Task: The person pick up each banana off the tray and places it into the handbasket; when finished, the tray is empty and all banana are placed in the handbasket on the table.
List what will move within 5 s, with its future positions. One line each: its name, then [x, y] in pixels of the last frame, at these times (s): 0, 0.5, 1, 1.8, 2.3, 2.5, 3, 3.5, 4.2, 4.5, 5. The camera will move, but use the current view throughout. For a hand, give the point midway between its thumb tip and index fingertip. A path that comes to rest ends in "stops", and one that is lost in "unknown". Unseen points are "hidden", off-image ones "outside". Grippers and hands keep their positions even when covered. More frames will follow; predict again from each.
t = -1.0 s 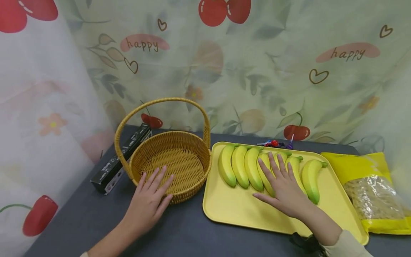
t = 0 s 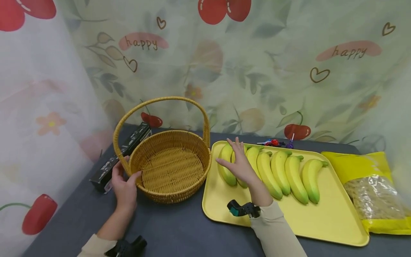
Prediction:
yellow banana: [225, 165] [225, 165] [223, 163] [219, 163] [219, 163] [220, 162] [230, 159] [231, 159] [203, 162] [190, 158] [171, 156]
right hand: [222, 148] [217, 152] [219, 156] [215, 161] [215, 161] [217, 160] [225, 156] [229, 161] [206, 169] [192, 165] [172, 161]

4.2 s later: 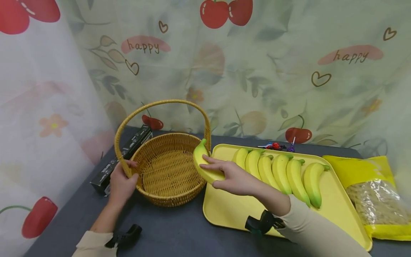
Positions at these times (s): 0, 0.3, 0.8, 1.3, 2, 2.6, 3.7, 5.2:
yellow banana: [204, 166] [191, 161] [173, 159] [160, 161] [151, 169] [147, 175] [147, 182] [151, 180]
right hand: [207, 172] [193, 168] [173, 164] [160, 163] [146, 164] [145, 174] [148, 172] [209, 158]

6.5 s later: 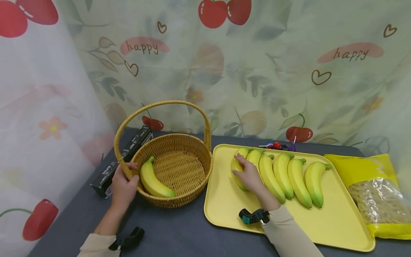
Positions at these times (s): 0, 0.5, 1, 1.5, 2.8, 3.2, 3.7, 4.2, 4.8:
yellow banana: [238, 168] [234, 168] [232, 166] [233, 163] [213, 165] [208, 168] [189, 162] [177, 158] [166, 164]
right hand: [234, 161] [230, 164] [228, 166] [229, 162] [216, 169] [212, 170] [193, 163] [177, 157] [163, 160]

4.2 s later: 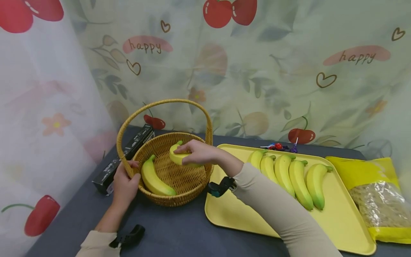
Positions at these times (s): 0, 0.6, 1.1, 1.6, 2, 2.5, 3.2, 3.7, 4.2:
yellow banana: [179, 157] [167, 163] [164, 169] [164, 177] [164, 177] [164, 178] stops
right hand: [179, 156] [164, 159] [165, 168] [172, 172] [173, 171] [173, 172] [172, 160] [194, 160] [223, 164]

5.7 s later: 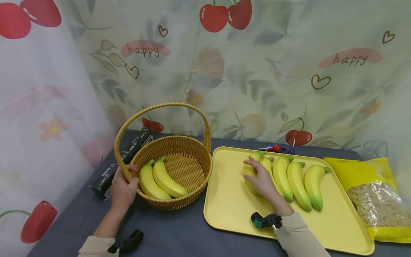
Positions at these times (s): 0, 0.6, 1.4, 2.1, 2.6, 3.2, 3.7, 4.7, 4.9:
yellow banana: [250, 173] [244, 174] [243, 170] [234, 165] [224, 174] [201, 172] [182, 168] [170, 164] [170, 163]
right hand: [243, 167] [240, 170] [239, 168] [232, 169] [226, 178] [206, 175] [186, 169] [170, 161] [170, 160]

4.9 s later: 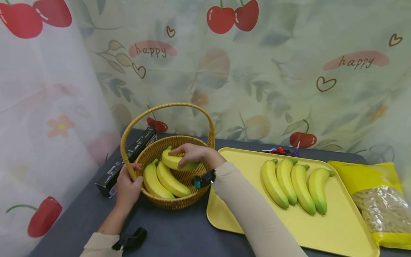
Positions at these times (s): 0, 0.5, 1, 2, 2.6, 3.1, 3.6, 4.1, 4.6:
yellow banana: [175, 162] [181, 170] [180, 173] stops
right hand: [174, 159] [180, 166] [181, 166] [181, 160] [210, 168] [238, 167] [259, 164] [262, 169] [260, 172]

